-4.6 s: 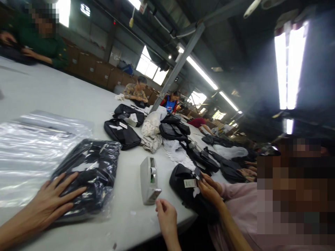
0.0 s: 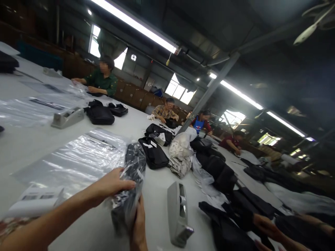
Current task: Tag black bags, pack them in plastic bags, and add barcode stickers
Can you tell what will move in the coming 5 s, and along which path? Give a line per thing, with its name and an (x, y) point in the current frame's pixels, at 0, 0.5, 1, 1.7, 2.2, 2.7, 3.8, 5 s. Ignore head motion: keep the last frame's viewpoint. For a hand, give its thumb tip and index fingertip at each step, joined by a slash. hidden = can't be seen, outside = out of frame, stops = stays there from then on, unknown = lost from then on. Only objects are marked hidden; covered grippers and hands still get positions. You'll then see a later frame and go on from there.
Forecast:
black bag wrapped in clear plastic: (129, 185) (118, 201) (121, 199) stops
folded strip of barcode stickers: (36, 202) (36, 202) (36, 202) (50, 195) (68, 231) outside outside (54, 203)
left hand: (136, 184)/(135, 176) (103, 209)/(104, 189) (106, 231)/(117, 210) (55, 175)/(50, 182) (61, 243)/(78, 200) outside outside unknown
right hand: (140, 197)/(140, 187) (157, 212)/(155, 205) unknown

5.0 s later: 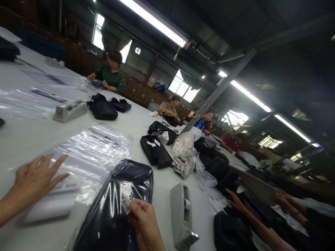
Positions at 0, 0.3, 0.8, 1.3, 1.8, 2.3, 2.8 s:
black bag wrapped in clear plastic: (119, 206) (119, 206) (119, 206) (125, 196) (124, 187) stops
small barcode sticker: (126, 205) (126, 199) (130, 195) (147, 178) (136, 170) stops
right hand: (130, 200)/(128, 205) (129, 195)/(127, 201) (132, 191)/(130, 199) (148, 176)/(146, 179) (139, 169)/(136, 171) (138, 170)/(134, 172) (138, 171)/(140, 167)

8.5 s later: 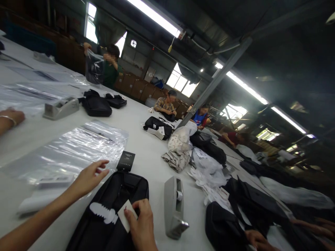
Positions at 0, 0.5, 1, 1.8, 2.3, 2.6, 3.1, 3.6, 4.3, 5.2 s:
black zippered bag: (111, 213) (120, 199) (120, 199) (120, 199) (114, 206) (114, 205) (116, 206) (111, 207) (113, 218) (113, 218)
white hang tag with red lettering: (127, 215) (125, 211) (126, 210) (94, 203) (100, 182) (101, 183) (101, 192) hidden hidden hidden
black hang tag: (126, 161) hidden hidden (75, 215) (91, 197) (91, 198) (93, 209) hidden hidden hidden
right hand: (130, 211)/(130, 210) (123, 211)/(127, 209) (130, 205)/(127, 208) (108, 190)/(106, 193) (122, 193)/(130, 189) (122, 193)/(124, 196) (128, 192)/(131, 197) (128, 188)/(134, 184) (129, 196)/(131, 182) outside/(121, 209)

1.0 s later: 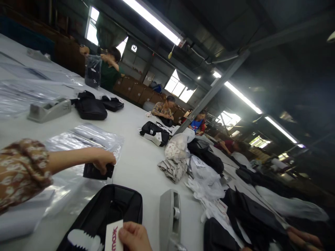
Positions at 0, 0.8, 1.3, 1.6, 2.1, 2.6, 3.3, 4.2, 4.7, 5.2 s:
black zippered bag: (105, 222) (105, 222) (100, 231) (100, 230) (101, 232) (95, 235) (96, 250) (96, 250) (96, 250) (101, 223)
white hang tag with red lettering: (114, 236) (74, 230) (85, 199) (86, 200) (86, 211) hidden hidden hidden hidden hidden
black hang tag: hidden (45, 250) (72, 219) (72, 220) (73, 236) hidden hidden hidden hidden hidden
right hand: (119, 230)/(116, 232) (93, 213)/(91, 213) (111, 213)/(121, 205) (110, 213)/(113, 217) (117, 213)/(122, 218) (118, 209)/(125, 202) (119, 216)/(123, 198) outside/(108, 233) outside unknown

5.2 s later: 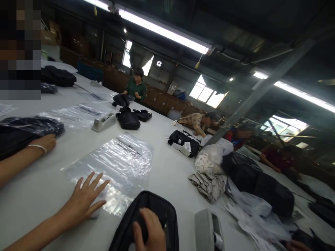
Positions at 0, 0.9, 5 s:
black zippered bag: (143, 237) (145, 213) (145, 213)
clear plastic bag: (115, 167) (111, 168) (166, 184)
left hand: (102, 198)/(109, 183) (105, 170)/(102, 174) (150, 193)/(148, 195)

